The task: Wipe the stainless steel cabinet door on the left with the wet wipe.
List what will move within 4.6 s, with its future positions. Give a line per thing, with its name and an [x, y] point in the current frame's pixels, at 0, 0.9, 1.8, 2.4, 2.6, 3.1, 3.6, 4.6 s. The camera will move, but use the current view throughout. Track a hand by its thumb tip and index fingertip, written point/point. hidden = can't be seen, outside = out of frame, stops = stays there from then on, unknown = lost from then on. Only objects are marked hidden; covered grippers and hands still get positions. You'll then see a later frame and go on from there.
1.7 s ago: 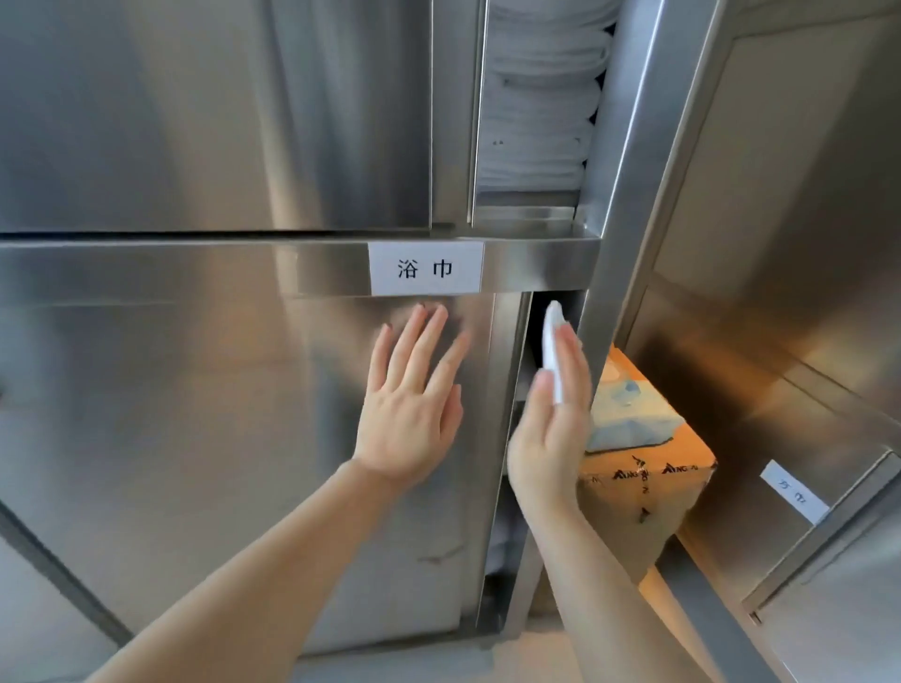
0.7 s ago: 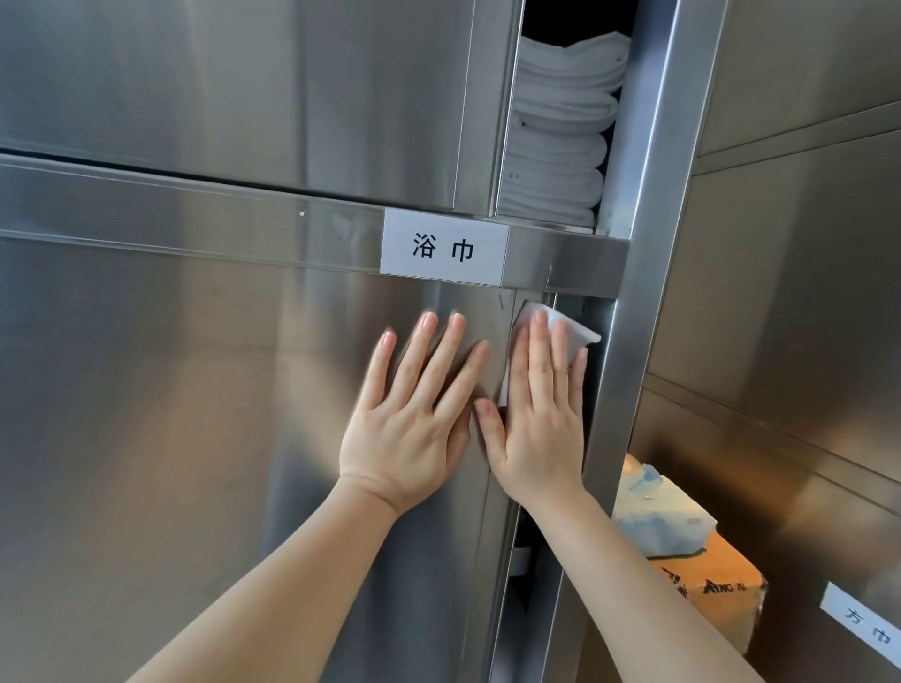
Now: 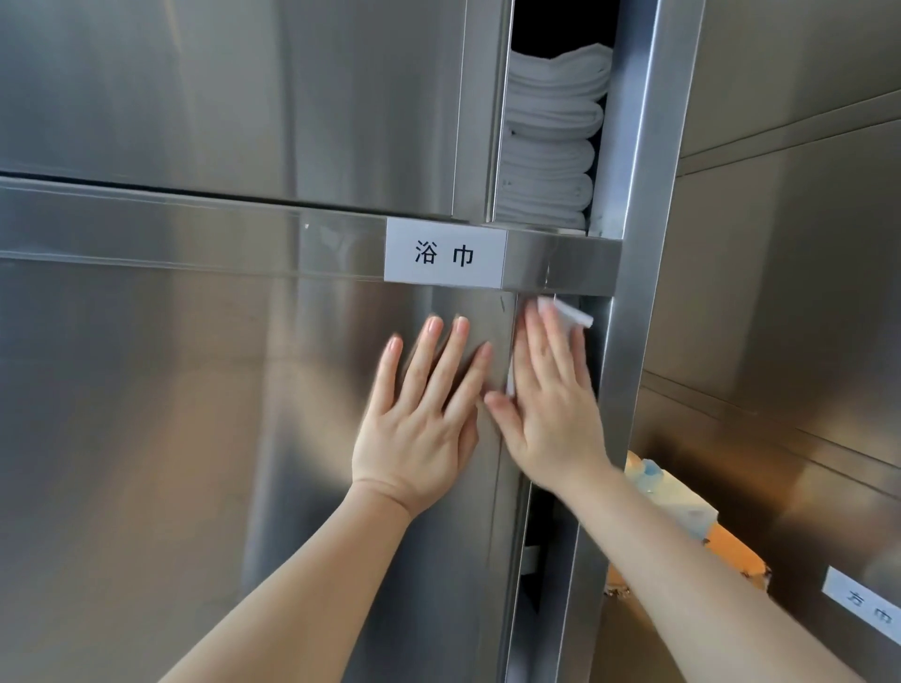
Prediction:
white wet wipe: [546, 335] [558, 334] [481, 371] [479, 371] [489, 344] [485, 400] [480, 396] [457, 583]
stainless steel sliding cabinet door: [232, 535] [244, 522] [172, 539] [165, 545] stops
left hand: [465, 396]/[474, 338] [481, 394]/[489, 338] [407, 396]/[414, 333] stops
right hand: [487, 381]/[520, 322] [502, 367]/[537, 312] [419, 417]/[462, 350] [424, 413]/[472, 348] [421, 385]/[477, 325] [416, 447]/[458, 377] [414, 447]/[460, 370] [403, 620]/[448, 540]

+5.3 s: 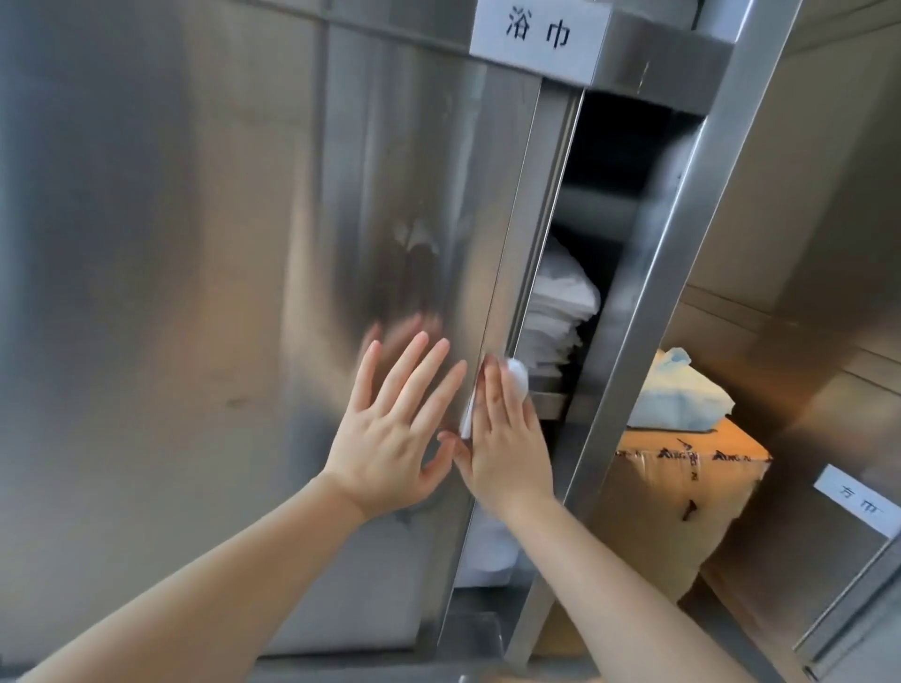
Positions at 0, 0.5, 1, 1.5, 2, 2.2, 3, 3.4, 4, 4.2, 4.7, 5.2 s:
white wet wipe: [496, 391] [453, 562] [498, 393] [450, 575] [486, 441] [470, 520] [504, 373] [448, 590] [496, 420] [502, 395] [442, 608] [497, 408]
left hand: [444, 427]/[454, 357] [408, 471]/[423, 423] [406, 461]/[424, 423] stops
right hand: [444, 421]/[488, 360] [412, 590]/[443, 543] [440, 424]/[487, 368] [415, 586]/[442, 553] [435, 469]/[477, 419] [420, 536]/[454, 495] [450, 409]/[494, 349] [409, 607]/[439, 571] [436, 452]/[476, 399] [438, 430]/[488, 379] [408, 637]/[436, 603] [438, 440]/[486, 391]

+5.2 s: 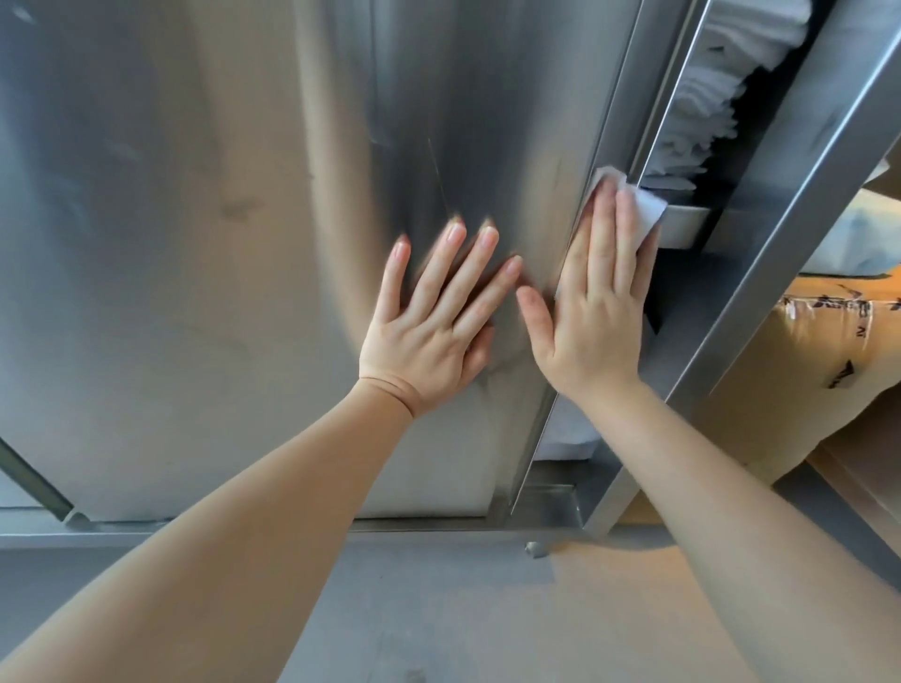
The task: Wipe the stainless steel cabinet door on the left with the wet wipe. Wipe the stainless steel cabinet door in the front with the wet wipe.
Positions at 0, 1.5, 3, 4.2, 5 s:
white wet wipe: [619, 218] [590, 284] outside [681, 32] hidden
left hand: [482, 310]/[509, 247] [481, 312]/[503, 243] outside outside unknown
right hand: [528, 271]/[598, 198] [518, 328]/[570, 261] outside [692, 27]/outside unknown

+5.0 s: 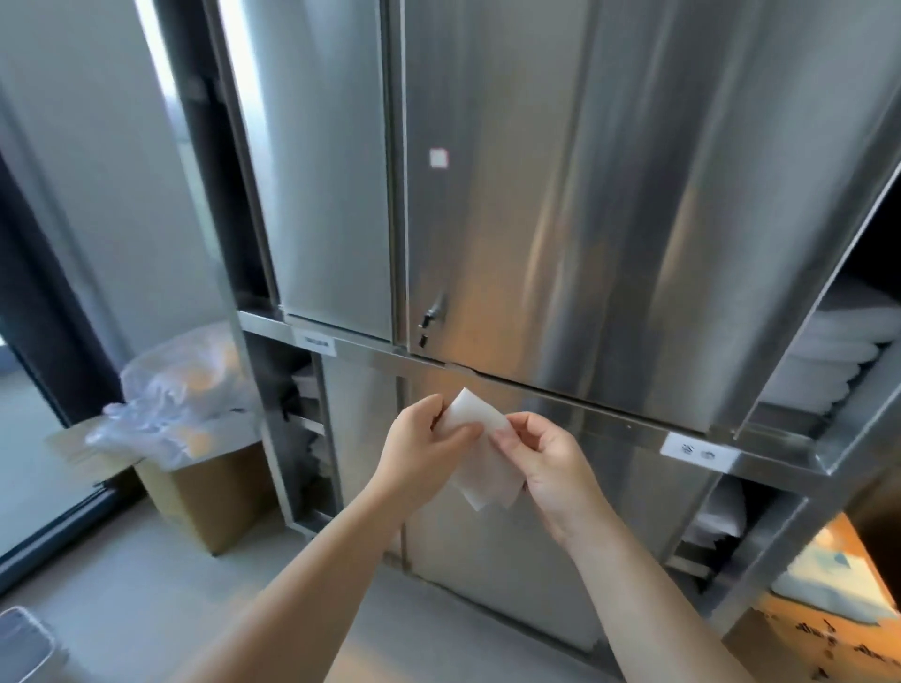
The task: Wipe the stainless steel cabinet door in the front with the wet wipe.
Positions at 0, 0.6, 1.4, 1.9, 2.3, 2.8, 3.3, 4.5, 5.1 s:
white wet wipe: [480, 448] [279, 233] outside outside outside outside outside [395, 39] [395, 61]
left hand: [479, 420]/[443, 437] [275, 220]/[298, 240] [394, 5]/outside outside outside outside outside [422, 74]/[406, 18] [424, 96]/[406, 43]
right hand: [490, 427]/[487, 432] [298, 223]/[301, 226] outside outside outside outside outside [441, 69]/[462, 10] [441, 68]/[459, 8]

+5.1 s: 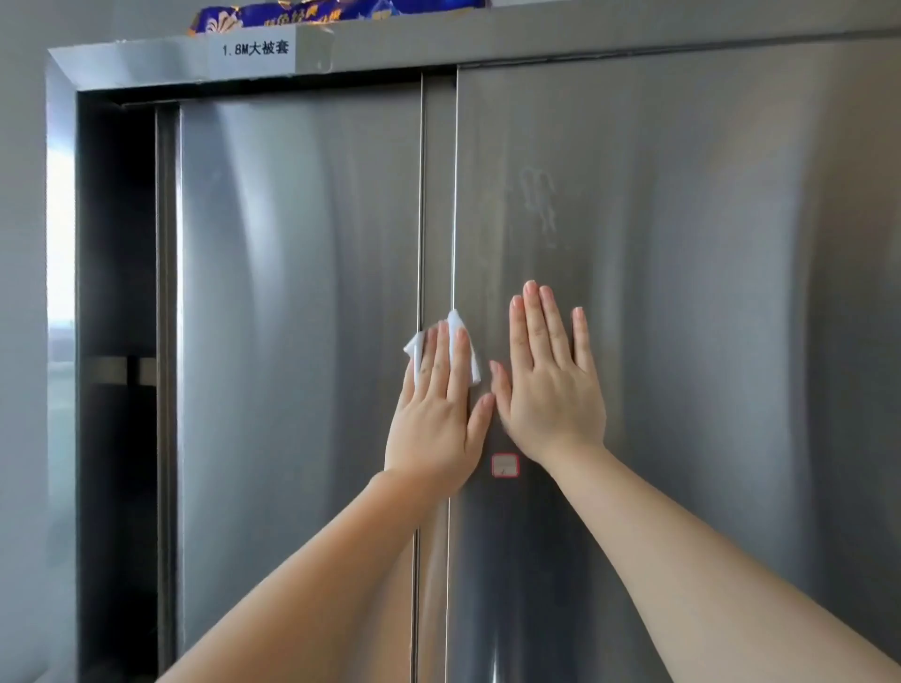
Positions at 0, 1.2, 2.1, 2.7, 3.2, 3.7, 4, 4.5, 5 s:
white wet wipe: [443, 348] [444, 236] [447, 105] [444, 239] [440, 456] [437, 598] outside [435, 573] [433, 613]
left hand: [487, 389]/[456, 328] [468, 265]/[445, 208] [492, 137]/[460, 71] [480, 278]/[456, 213] [476, 505]/[452, 434] [476, 656]/[443, 578] outside [476, 620]/[445, 554] [481, 656]/[444, 585]
right hand: [501, 353]/[523, 295] [500, 352]/[528, 294] [499, 358]/[525, 300] [502, 357]/[523, 300] [524, 543]/[533, 474] [506, 567]/[524, 510] stops

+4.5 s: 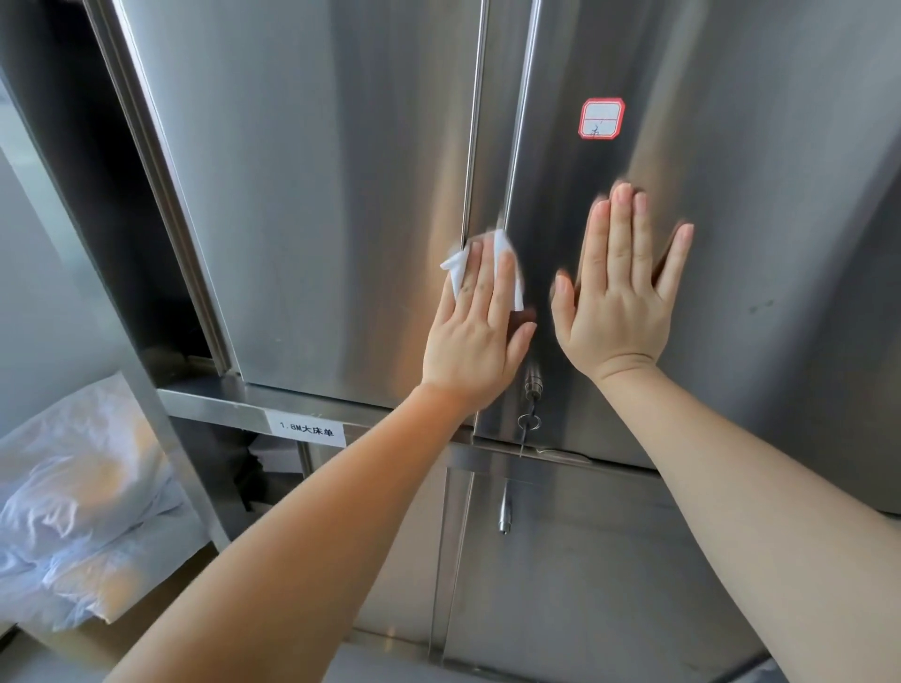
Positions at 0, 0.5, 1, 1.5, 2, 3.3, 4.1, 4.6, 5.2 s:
white wet wipe: [483, 269] [477, 309] [470, 374] [474, 325] [471, 353] [486, 243] [479, 305] [464, 407] [222, 286]
left hand: [525, 313]/[496, 250] [523, 346]/[491, 283] [507, 412]/[482, 357] [516, 366]/[490, 305] [509, 385]/[479, 327] [536, 292]/[503, 215] [525, 354]/[492, 283] [504, 442]/[469, 379] [354, 351]/[258, 243]
right hand: [567, 263]/[606, 196] [568, 262]/[607, 196] [569, 261]/[609, 195] [570, 262]/[608, 197] [568, 263]/[610, 197] [567, 267]/[607, 198] [567, 265]/[608, 198] [569, 265]/[608, 197] [502, 281]/[501, 227]

